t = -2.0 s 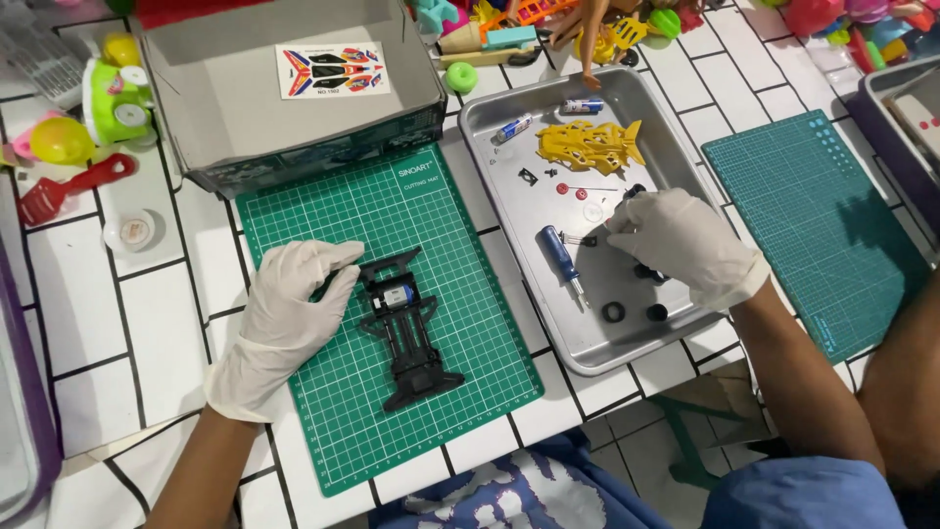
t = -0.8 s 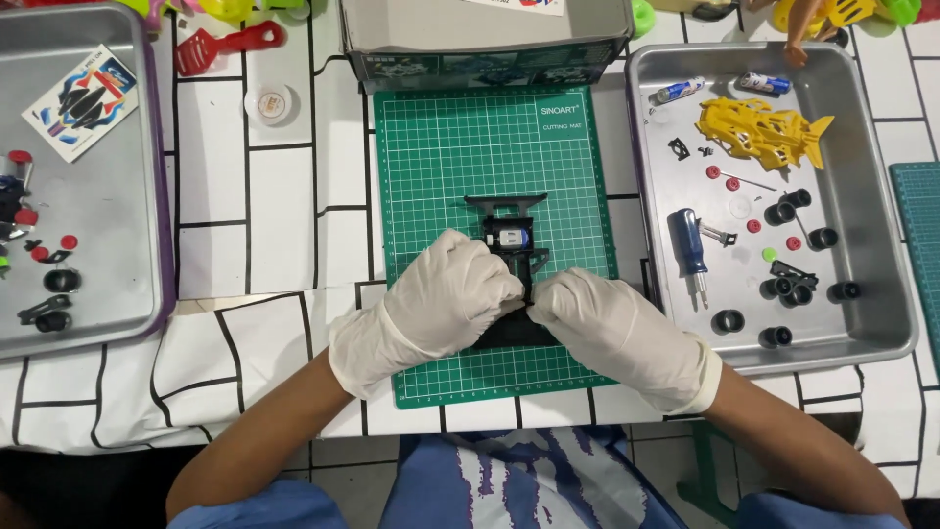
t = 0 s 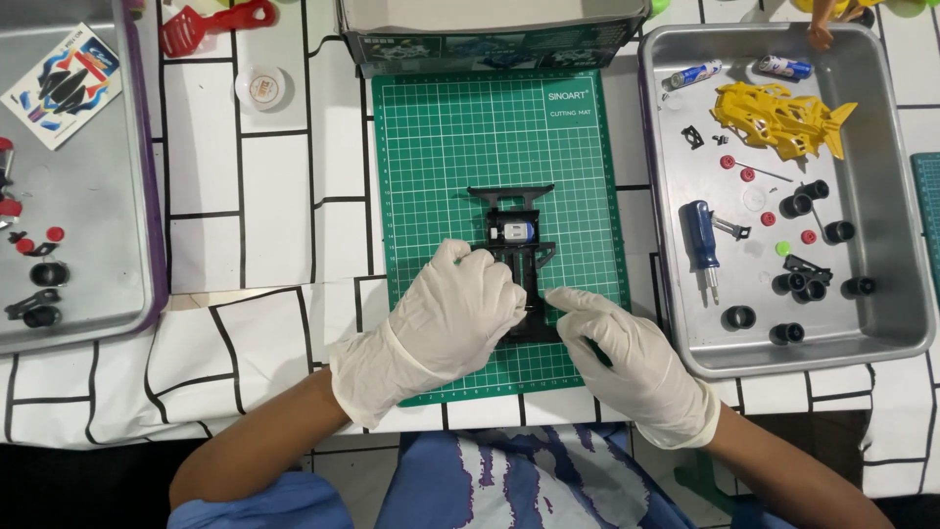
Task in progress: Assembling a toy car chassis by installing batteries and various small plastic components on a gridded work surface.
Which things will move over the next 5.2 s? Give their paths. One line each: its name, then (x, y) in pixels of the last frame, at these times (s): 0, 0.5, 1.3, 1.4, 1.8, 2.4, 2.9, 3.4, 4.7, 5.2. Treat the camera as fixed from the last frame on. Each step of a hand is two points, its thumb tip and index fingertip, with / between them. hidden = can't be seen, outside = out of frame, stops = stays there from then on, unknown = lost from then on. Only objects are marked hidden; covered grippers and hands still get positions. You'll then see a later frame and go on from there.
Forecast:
left hand: (520, 304)/(493, 308) (521, 298)/(495, 304) (521, 309)/(493, 312) (518, 306)/(491, 311) (526, 309)/(493, 306) (520, 302)/(507, 306) (517, 304)/(518, 294) (515, 289)/(499, 299) (492, 247)/(516, 194) (494, 295)/(516, 175)
right hand: (562, 325)/(564, 337) (564, 321)/(565, 337) (560, 336)/(549, 318) (562, 338)/(549, 321) (576, 329)/(553, 320) (571, 336)/(547, 317) (565, 339)/(546, 321) (562, 337)/(550, 319) (599, 395)/(587, 355) (872, 247)/(904, 173)

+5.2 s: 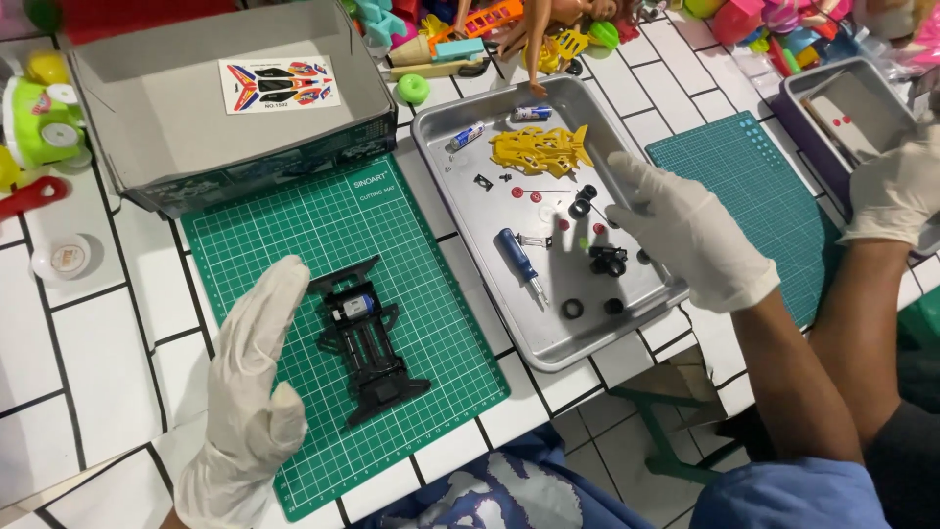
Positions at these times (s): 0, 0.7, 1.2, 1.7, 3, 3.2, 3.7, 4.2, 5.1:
black wheel hub: (586, 194) (589, 191) (592, 188) (607, 172) (353, 325) (360, 328) (375, 325) (384, 335) (382, 341)
black rubber tire: hidden hidden hidden hidden (397, 323) (392, 321) (391, 320) (391, 333) (384, 340)
left hand: (290, 388)/(299, 274) (291, 392)/(280, 261) (292, 382)/(278, 261) (295, 377)/(286, 264) (357, 336)/(346, 299) (372, 346)/(346, 293) (375, 341)/(360, 312) (381, 351)/(371, 321) (376, 364)/(324, 302)
right hand: (610, 228)/(606, 170) (601, 210)/(580, 194) (606, 205)/(579, 183) (607, 193)/(590, 164) (390, 350)/(378, 309) (389, 349)/(383, 300) (395, 343)/(389, 304) (387, 356)/(373, 322) (392, 357)/(378, 321)

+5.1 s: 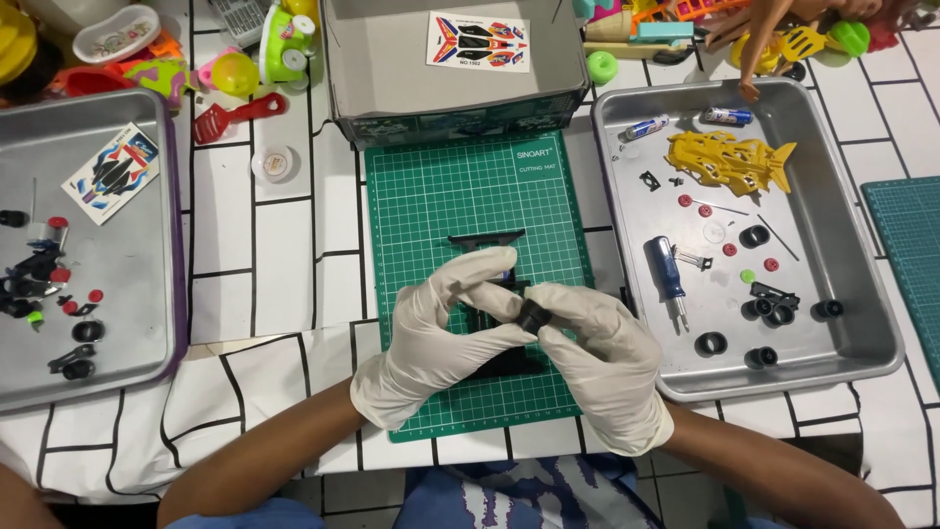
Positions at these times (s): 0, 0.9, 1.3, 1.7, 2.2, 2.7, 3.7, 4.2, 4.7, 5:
black wheel hub: (532, 316) (529, 323) (530, 331) (530, 332) (519, 319) (532, 305) (585, 296) (612, 291) (716, 243) (727, 231)
black rubber tire: (535, 316) (532, 323) (533, 331) (533, 331) (521, 319) (534, 306) (586, 296) (612, 291) (716, 243) (727, 231)
left hand: (530, 337)/(504, 264) (528, 353)/(526, 310) (534, 355)/(530, 318) (532, 350)/(523, 325) (527, 340)/(523, 245) (531, 332)/(535, 304) (525, 333)/(511, 315) (462, 312)/(499, 203) (456, 243)/(453, 192) (455, 231)/(453, 202)
right hand: (544, 335)/(544, 296) (538, 345)/(539, 309) (537, 351)/(537, 314) (541, 341)/(540, 318) (521, 339)/(528, 296) (543, 327)/(518, 309) (525, 332)/(521, 308) (614, 317)/(607, 264) (721, 262)/(706, 240) (737, 252)/(725, 238)

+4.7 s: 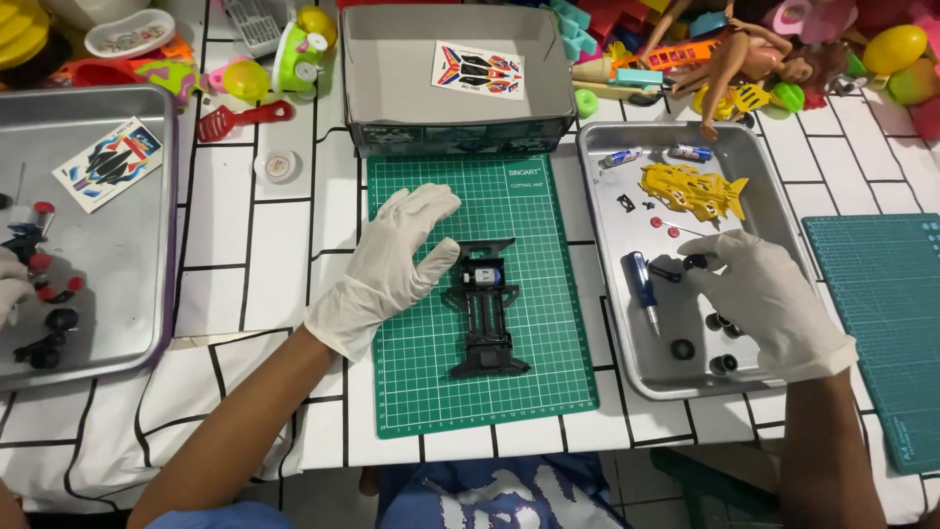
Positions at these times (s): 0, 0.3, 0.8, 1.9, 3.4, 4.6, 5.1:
blue and white AA battery: (620, 157) (620, 157) (620, 157) (620, 157) (636, 162) (511, 321) (513, 324)
black wheel hub: (695, 262) (703, 253) (766, 236) hidden hidden (751, 241) (751, 241)
black rubber tire: (695, 262) (703, 253) (766, 236) hidden hidden (751, 241) (751, 241)
left hand: (464, 245)/(458, 201) (460, 236)/(456, 212) (473, 240)/(462, 217) (472, 241)/(466, 215) (473, 249)/(475, 195) (476, 262)/(469, 262) (472, 260)/(453, 270)
right hand: (700, 279)/(686, 259) (713, 271)/(702, 259) (791, 259)/(760, 237) (665, 208)/(665, 201) (640, 169)/(637, 147) (504, 323)/(510, 293) (501, 316)/(509, 289)

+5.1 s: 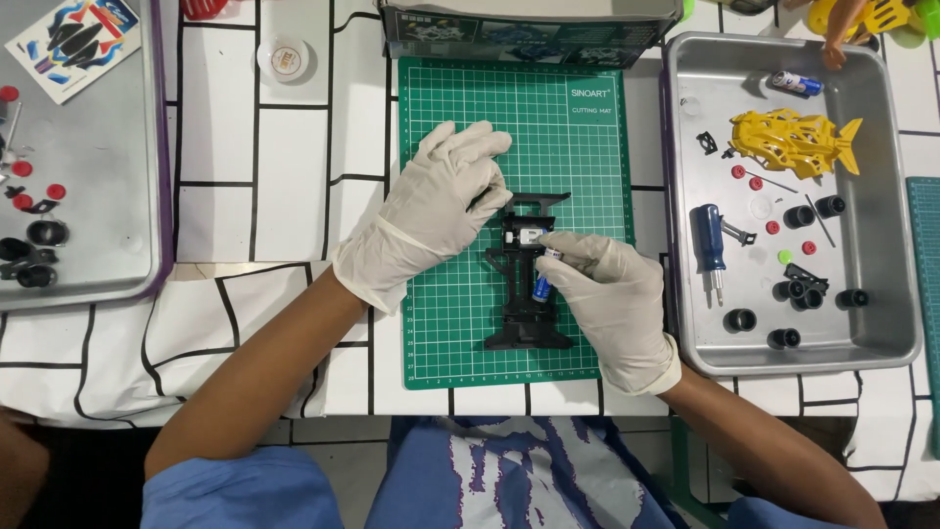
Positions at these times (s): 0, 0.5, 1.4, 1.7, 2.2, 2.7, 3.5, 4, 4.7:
blue and white AA battery: (795, 84) (795, 84) (795, 84) (795, 84) (795, 84) (774, 74) (718, 183) (550, 276) (516, 276)
left hand: (504, 194)/(481, 204) (504, 197)/(478, 198) (501, 201)/(476, 202) (504, 199)/(482, 200) (510, 197)/(503, 184) (488, 195)/(485, 196) (502, 196)/(485, 200) stops
right hand: (534, 265)/(547, 234) (523, 284)/(535, 238) (535, 277)/(538, 250) (564, 272)/(535, 259) (730, 206)/(714, 181) (799, 76)/(797, 75) (715, 200)/(723, 178) (536, 293)/(544, 262) (530, 292)/(511, 262)

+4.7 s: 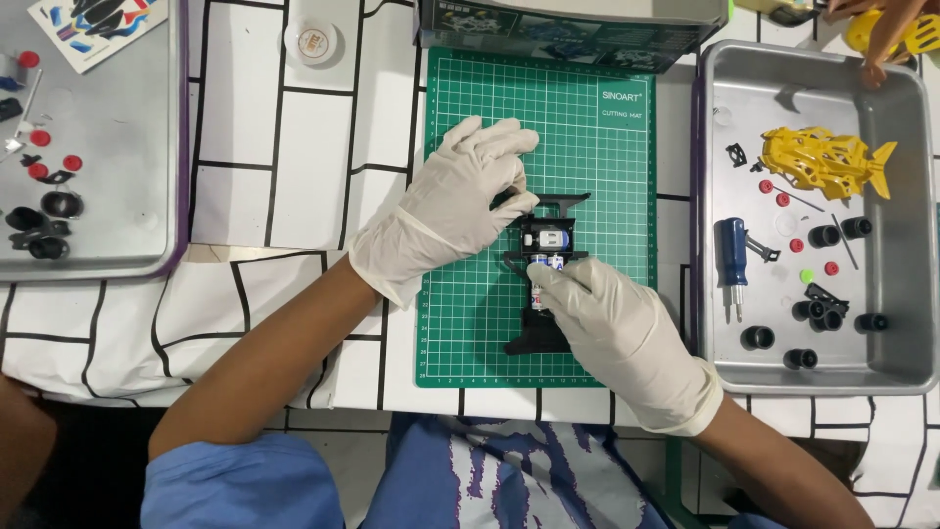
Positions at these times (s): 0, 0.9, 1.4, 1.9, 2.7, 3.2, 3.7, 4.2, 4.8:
black toy car chassis: (545, 273) (539, 226) (544, 258) (556, 243) (549, 250) stops
blue and white AA battery: (555, 272) (548, 220) (542, 242) (546, 237) (539, 246) (542, 247) (542, 249) stops
blue and white AA battery: (539, 282) (541, 235) (557, 249) (565, 238) (557, 247) stops
left hand: (530, 205)/(506, 203) (517, 180)/(504, 171) (538, 226)/(498, 221) (547, 210)/(533, 188) (536, 218)/(542, 217) (542, 218)/(544, 219) (544, 218)/(542, 220) (532, 220)/(531, 241) (530, 225)/(530, 243)
right hand: (552, 300)/(535, 268) (587, 292)/(584, 270) (611, 247)/(623, 174) (594, 214)/(615, 160) (565, 233)/(558, 204) (567, 234)/(558, 205) (570, 234)/(561, 210) (564, 236)/(553, 213) (563, 235)/(558, 204)

